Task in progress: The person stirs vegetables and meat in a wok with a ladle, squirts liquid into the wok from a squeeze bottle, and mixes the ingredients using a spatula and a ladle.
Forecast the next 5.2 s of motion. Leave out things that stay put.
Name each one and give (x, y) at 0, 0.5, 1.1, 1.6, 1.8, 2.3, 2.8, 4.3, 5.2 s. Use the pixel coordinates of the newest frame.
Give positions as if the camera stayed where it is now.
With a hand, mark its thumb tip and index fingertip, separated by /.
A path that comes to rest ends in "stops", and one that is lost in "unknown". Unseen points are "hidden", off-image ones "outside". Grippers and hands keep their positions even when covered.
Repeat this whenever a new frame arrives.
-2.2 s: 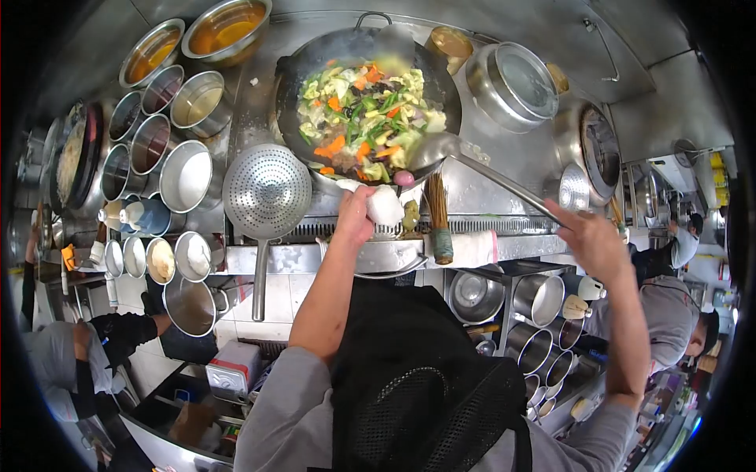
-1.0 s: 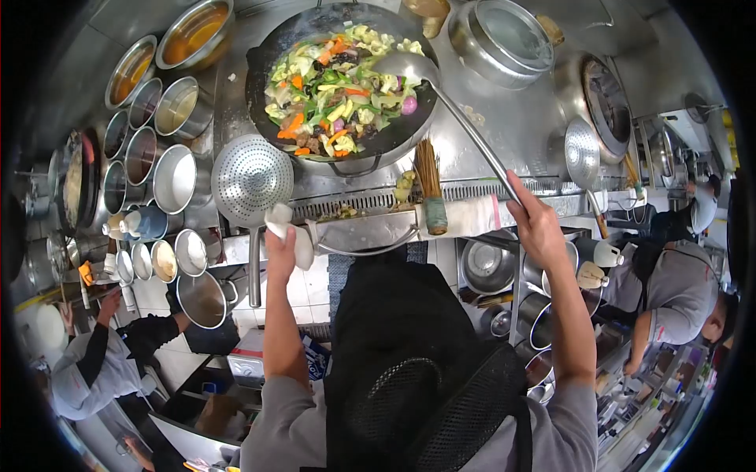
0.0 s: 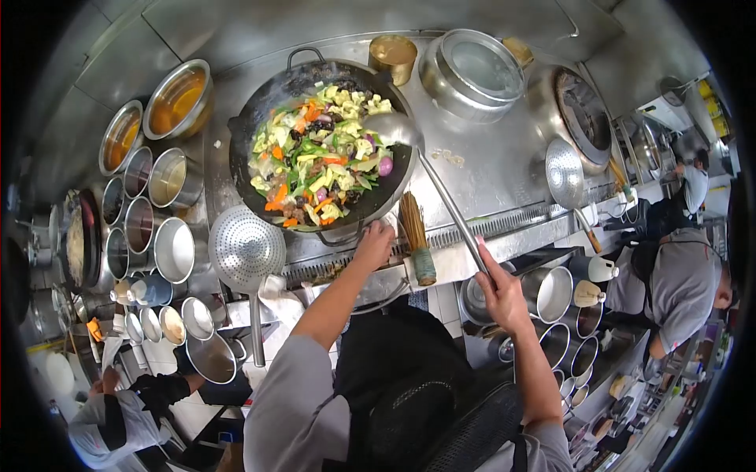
long steel ladle with wooden grip: (435, 179) (501, 116) (522, 112) (510, 114) (520, 125) (522, 188) (507, 181) (441, 137) (438, 157)
white cloth: (280, 302) (280, 302) (280, 302) (280, 302) (280, 302) (280, 302) (280, 302) (332, 254) (343, 239)
handful of cauliflower pieces: hidden hidden (377, 271) (431, 208) (447, 183) (453, 180) hidden hidden hidden
left hand: (386, 247)/(392, 235) (379, 246)/(383, 234) (367, 274)/(366, 253) (431, 198)/(431, 203) (453, 169)/(453, 163) (465, 166)/(462, 161) (337, 142)/(309, 105) (300, 243)/(321, 235) (333, 228)/(337, 222)
right hand: (480, 277)/(484, 248) (513, 176)/(512, 156) (532, 149)/(528, 138) (518, 133)/(515, 129) (535, 155)/(525, 149) (528, 269)/(535, 245) (520, 263)/(529, 239) (556, 184)/(531, 152) (506, 186)/(487, 166)

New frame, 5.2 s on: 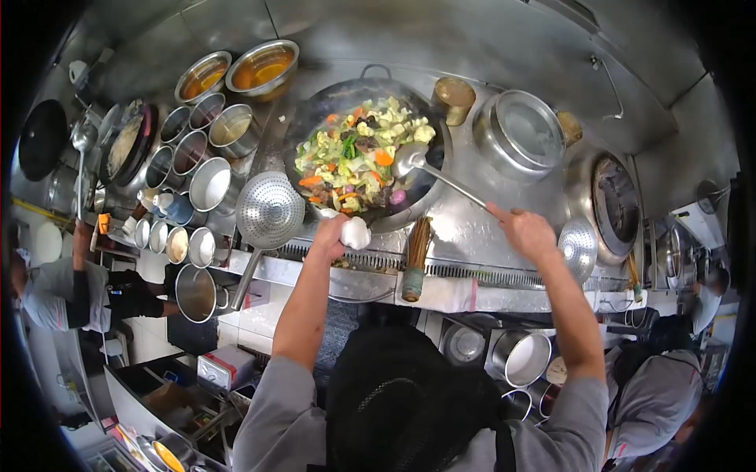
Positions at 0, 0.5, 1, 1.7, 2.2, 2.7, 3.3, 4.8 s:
long steel ladle with wooden grip: (452, 184) (440, 178) (434, 203) (391, 261) (431, 193) (385, 138) (434, 183) (406, 192)
white cloth: (353, 232) (353, 232) (364, 246) (365, 266) (353, 236) (284, 269) stops
large perforated steel skimmer: (269, 210) (269, 210) (269, 210) (269, 210) (269, 210) (269, 210) (274, 210) (323, 116)
left hand: (349, 217)/(354, 215) (350, 215)/(357, 212) (351, 226)/(356, 220) (354, 250)/(351, 245) (342, 213)/(342, 215) (280, 259)/(277, 250) (260, 279)/(250, 275) (306, 221)/(290, 208)
right hand: (504, 228)/(492, 205) (479, 233)/(471, 206) (470, 283)/(469, 255) (432, 321)/(425, 296) (440, 272)/(444, 246) (401, 171)/(394, 148) (481, 234)/(466, 209) (469, 254)/(461, 229)

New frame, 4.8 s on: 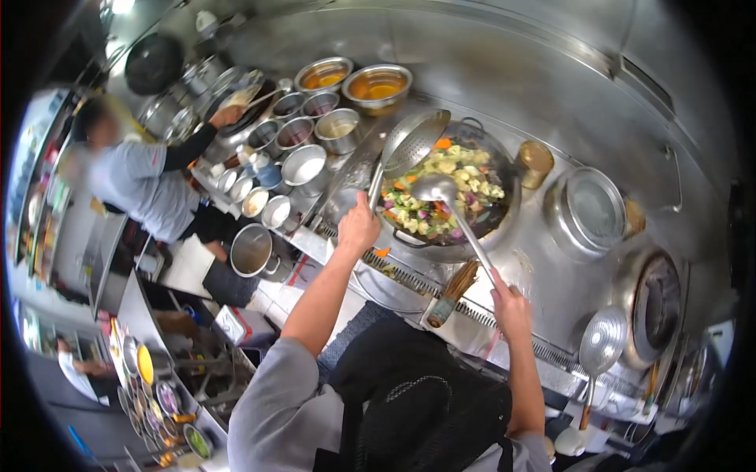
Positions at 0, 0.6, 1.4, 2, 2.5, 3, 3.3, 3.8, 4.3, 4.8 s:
long steel ladle with wooden grip: (465, 230) (519, 234) (501, 251) (502, 308) stops
large perforated steel skimmer: (415, 142) (332, 209) (348, 208) stops
left hand: (372, 217)/(363, 203) (310, 263)/(307, 263) (335, 259)/(334, 245) (305, 287)/(298, 281) (280, 371)/(278, 378) (254, 378)/(250, 380) (253, 301)/(251, 299) (369, 249)/(366, 248) (369, 249)/(367, 240) (370, 258)/(370, 237)
right hand: (495, 295)/(496, 270) (517, 304)/(525, 283) (463, 304)/(474, 285) (491, 327)/(508, 315) (419, 293)/(423, 283) (323, 339)/(322, 335) (369, 346)/(369, 340) (387, 256)/(384, 249) (384, 254)/(386, 251) (387, 258)/(389, 252)

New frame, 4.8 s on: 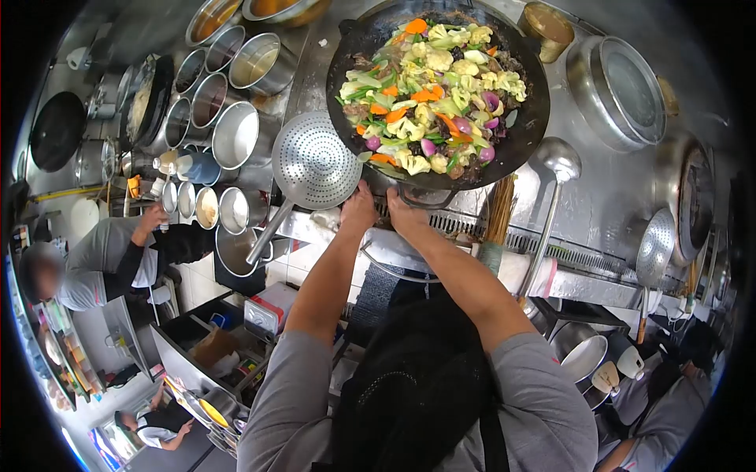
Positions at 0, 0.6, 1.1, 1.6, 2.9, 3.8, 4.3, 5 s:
long steel ladle with wooden grip: (548, 222) (548, 222) (548, 222) (548, 222) (646, 168) (642, 164) (658, 198) (594, 224)
handful of carrot slices: hidden hidden hidden (353, 226) (603, 167) (602, 156) hidden hidden
left hand: (372, 212)/(361, 186) (373, 212)/(364, 186) (365, 210)/(362, 191) (353, 221)/(353, 211) (604, 157)/(602, 151) (606, 144)/(606, 141) (615, 131)/(611, 127) (444, 74)/(433, 37)
right hand: (395, 205)/(394, 197) (390, 203)/(388, 194) (370, 199)/(366, 186) (378, 202)/(377, 188) (661, 159)/(662, 161) (646, 155)/(649, 150) (657, 213)/(655, 200) (582, 248)/(597, 230)

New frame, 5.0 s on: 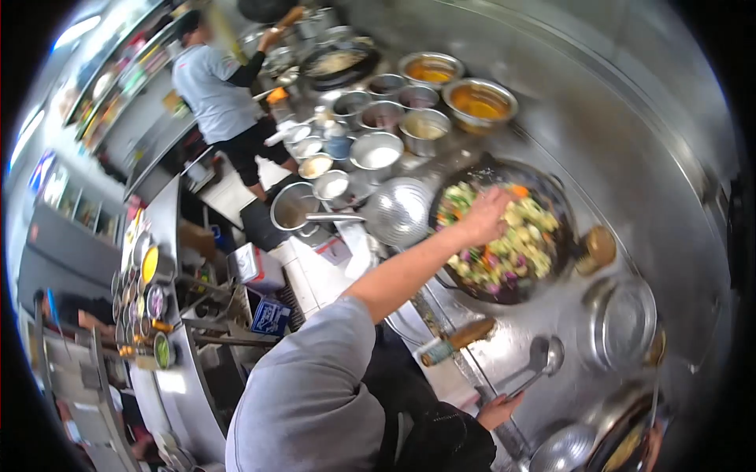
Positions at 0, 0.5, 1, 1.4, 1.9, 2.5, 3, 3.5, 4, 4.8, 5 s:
long steel ladle with wooden grip: (526, 382) (493, 379) (483, 382) stops
left hand: (503, 218)/(513, 197) (251, 273)/(250, 272) (230, 257)/(232, 254) (211, 239)/(210, 238) (184, 184)/(183, 183) (189, 154)/(186, 151) (186, 143)/(185, 142) (201, 130)/(202, 129) (228, 85)/(233, 88) (240, 84)/(245, 88) (233, 120)/(230, 121)
right hand: (505, 395)/(525, 392) (506, 373)/(509, 373) (291, 264)/(291, 264) (254, 215)/(255, 218) (247, 188)/(249, 190) (262, 192)/(265, 193) (228, 145)/(232, 145) (240, 133)/(242, 133) (222, 117)/(225, 117) (199, 162)/(201, 164) (200, 154)/(203, 156)

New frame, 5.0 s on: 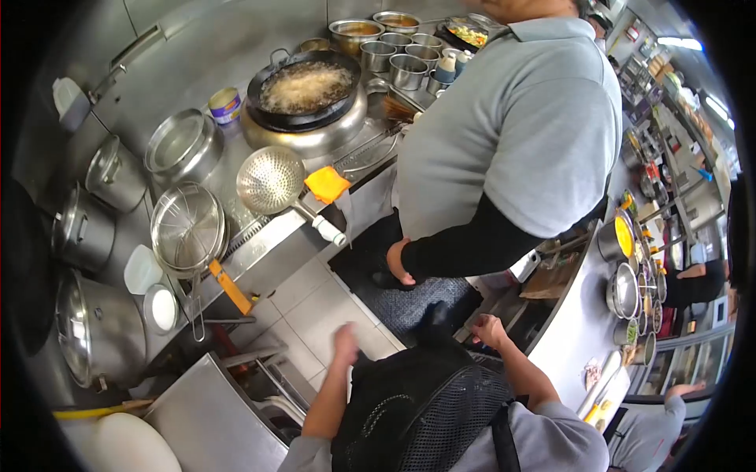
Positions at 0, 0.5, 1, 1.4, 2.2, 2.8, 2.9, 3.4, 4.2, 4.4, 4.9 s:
left hand: (351, 323)/(354, 332) (553, 252)/(552, 258) (646, 223)/(644, 232) (637, 166)/(634, 170) (580, 77)/(578, 76) (553, 72)/(552, 71) (551, 67)/(550, 67) (532, 54)/(532, 53) (506, 48)/(506, 50) (512, 45)/(511, 45) (535, 44)/(534, 42)
right hand: (477, 331)/(474, 327) (549, 258)/(548, 260) (640, 217)/(631, 211) (625, 170)/(625, 172) (587, 125)/(586, 126) (569, 77)/(568, 78) (564, 76)/(564, 78) (553, 67)/(549, 64) (549, 43)/(547, 40) (563, 32)/(561, 29) (577, 21)/(577, 20)

